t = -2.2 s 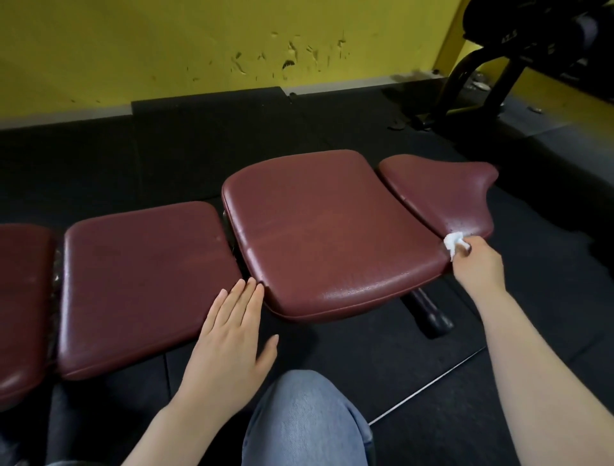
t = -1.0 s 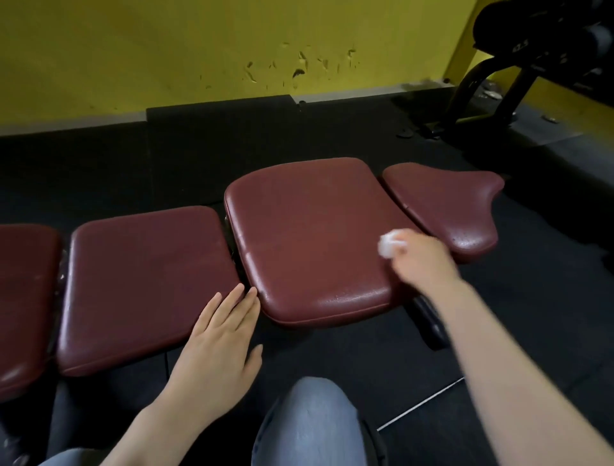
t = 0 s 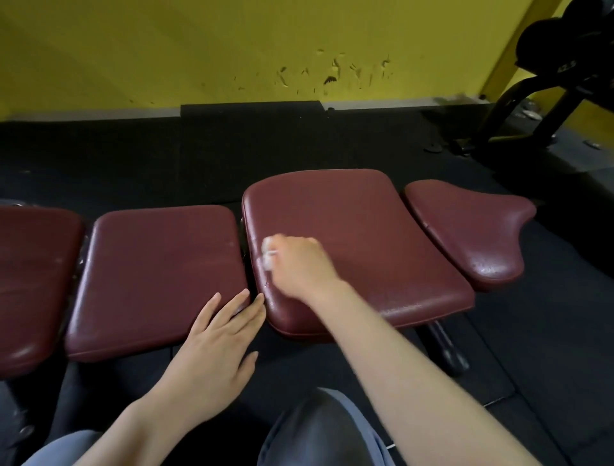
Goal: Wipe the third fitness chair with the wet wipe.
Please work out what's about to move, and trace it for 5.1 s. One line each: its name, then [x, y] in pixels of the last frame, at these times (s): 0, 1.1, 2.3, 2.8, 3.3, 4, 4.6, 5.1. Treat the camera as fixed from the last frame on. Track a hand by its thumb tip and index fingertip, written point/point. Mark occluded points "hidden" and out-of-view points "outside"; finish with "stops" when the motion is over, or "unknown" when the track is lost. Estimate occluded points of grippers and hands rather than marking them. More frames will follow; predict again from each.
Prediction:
white wet wipe: [268, 254] [388, 218] [407, 216] [334, 194] [228, 232] [237, 202] [294, 169] [242, 182]
left hand: [252, 355]/[258, 317] [245, 363]/[259, 318] [275, 305]/[261, 257] [279, 315]/[262, 258] [277, 320]/[264, 262] [282, 318]/[266, 257] stops
right hand: [281, 263]/[276, 263] [394, 227]/[386, 227] [415, 227]/[408, 228] [344, 202]/[337, 199] [244, 244]/[231, 246] [252, 210]/[242, 215] [305, 176]/[298, 176] [255, 184]/[249, 183]

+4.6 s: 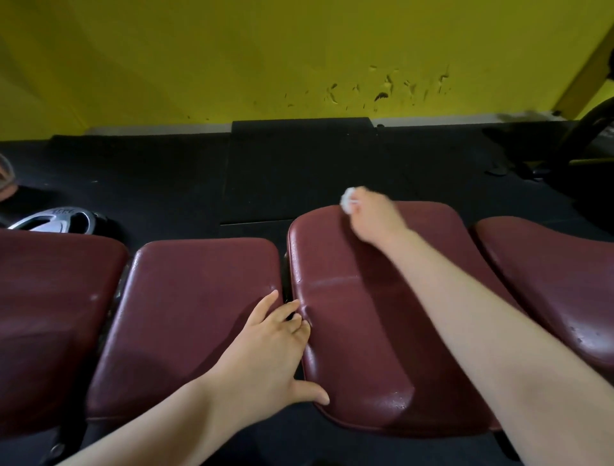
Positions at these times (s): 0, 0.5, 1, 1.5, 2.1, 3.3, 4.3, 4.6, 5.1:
white wet wipe: [348, 201] [290, 214] [452, 199] [308, 204] [315, 362] [349, 268] [462, 376] [411, 221] [492, 349]
left hand: [334, 401]/[313, 313] [334, 397]/[314, 307] [333, 397]/[314, 307] [331, 392]/[311, 307] [297, 406]/[278, 341] [317, 380]/[306, 309] [316, 382]/[304, 312] [316, 366]/[304, 310] [376, 379]/[343, 292]
right hand: [360, 210]/[352, 208] [303, 217]/[297, 214] [448, 206]/[458, 204] [317, 209]/[315, 214] [340, 384]/[318, 383] [365, 279]/[356, 273] [462, 375]/[479, 384] [412, 226]/[418, 222] [506, 358]/[509, 361]

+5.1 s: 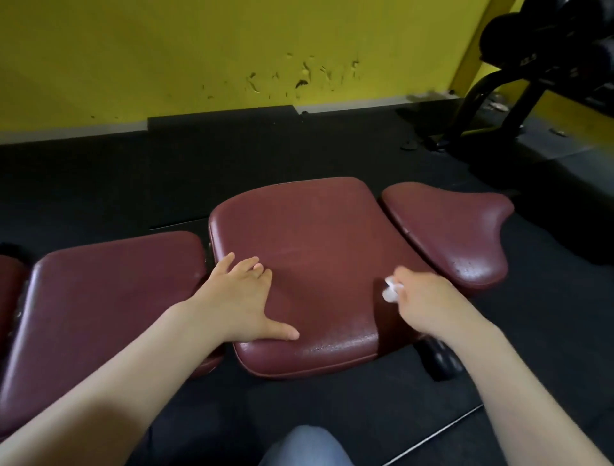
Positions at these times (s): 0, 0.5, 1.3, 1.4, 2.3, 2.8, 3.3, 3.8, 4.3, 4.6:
white wet wipe: [391, 289] [373, 240] [373, 205] [388, 225] [458, 315] [410, 253] hidden hidden hidden hidden
left hand: [297, 332]/[267, 267] [299, 333]/[272, 270] [298, 332]/[275, 266] [300, 332]/[274, 270] [300, 330]/[264, 295] [281, 300]/[250, 285] unknown
right hand: [402, 294]/[403, 296] [379, 239]/[384, 250] [376, 203]/[378, 215] [395, 224]/[395, 234] [467, 311]/[473, 331] [431, 255]/[422, 251] unknown

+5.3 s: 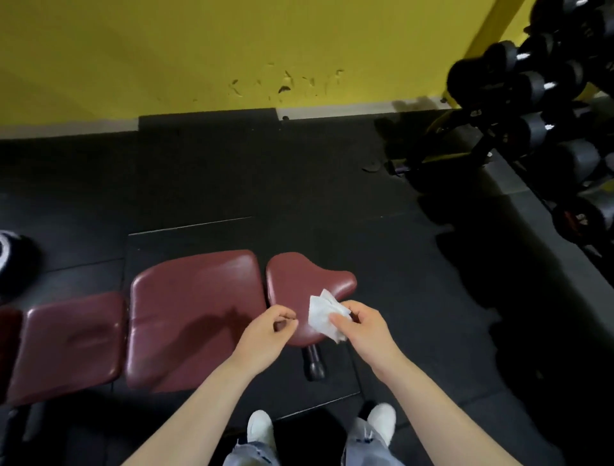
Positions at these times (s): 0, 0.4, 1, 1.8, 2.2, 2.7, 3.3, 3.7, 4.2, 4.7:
white wet wipe: [327, 314] [322, 282] [294, 266] [276, 302] [299, 337] [292, 278] [302, 297] [297, 267] [312, 286] [323, 284]
left hand: [295, 323]/[297, 320] [284, 326]/[275, 320] [268, 331]/[263, 318] [273, 346]/[271, 329] [280, 342]/[276, 325] [283, 337]/[275, 319] [288, 332]/[277, 315] [289, 334]/[278, 317] [288, 335]/[278, 317] [294, 333]/[285, 316]
right hand: [334, 319]/[334, 325] [329, 280]/[326, 284] [302, 264]/[293, 264] [282, 295]/[278, 301] [308, 328]/[299, 334] [300, 282]/[292, 285] [314, 294]/[304, 298] [306, 266]/[299, 272] [324, 278]/[314, 282] [336, 277]/[325, 281]

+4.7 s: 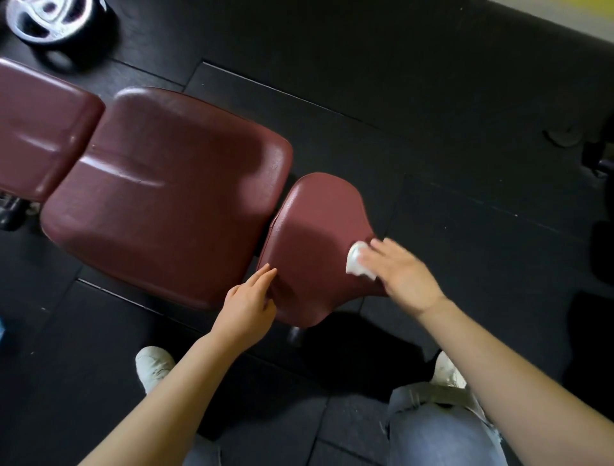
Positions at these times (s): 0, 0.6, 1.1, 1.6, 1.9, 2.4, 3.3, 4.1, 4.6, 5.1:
white wet wipe: [358, 260] [392, 266] [411, 287] [362, 179] [302, 176] [307, 176] [304, 214] [344, 238] [311, 231] [411, 280]
right hand: [386, 266]/[364, 257] [419, 278]/[404, 257] [430, 309]/[421, 300] [373, 184]/[370, 190] [299, 186]/[291, 183] [310, 196]/[296, 188] [316, 229]/[306, 230] [354, 258]/[342, 252] [316, 247]/[305, 236] [415, 310]/[405, 291]

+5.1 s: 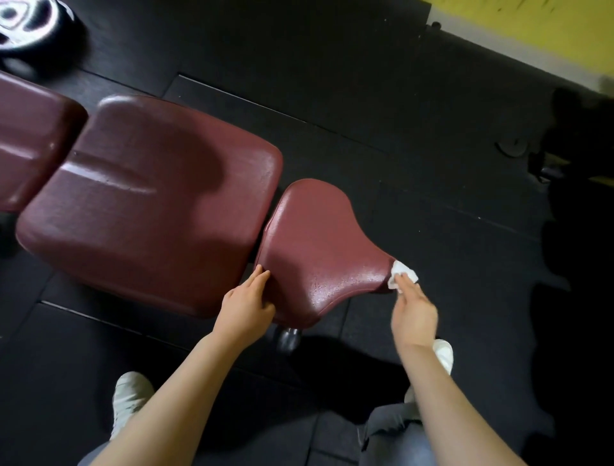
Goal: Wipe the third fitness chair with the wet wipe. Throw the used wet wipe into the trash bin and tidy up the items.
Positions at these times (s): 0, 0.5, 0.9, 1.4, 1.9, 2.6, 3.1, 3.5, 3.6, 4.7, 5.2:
white wet wipe: [401, 275] [326, 262] [324, 257] [389, 280] [272, 294] [251, 292] [302, 307] [258, 297] [239, 306] [243, 179] outside
left hand: [266, 304]/[267, 269] [255, 313]/[257, 276] [252, 317]/[252, 284] [250, 321]/[252, 288] [239, 337]/[247, 307] [231, 328]/[235, 308] [236, 332]/[238, 307] [236, 335]/[239, 312] [233, 334]/[239, 310] [204, 233]/[199, 183] outside
right hand: [407, 303]/[396, 286] [338, 281]/[322, 268] [328, 271]/[317, 262] [406, 303]/[389, 285] [292, 301]/[280, 298] [255, 291]/[257, 284] [315, 314]/[306, 316] [273, 308]/[261, 305] [251, 312]/[247, 313] [266, 172]/[266, 169] outside

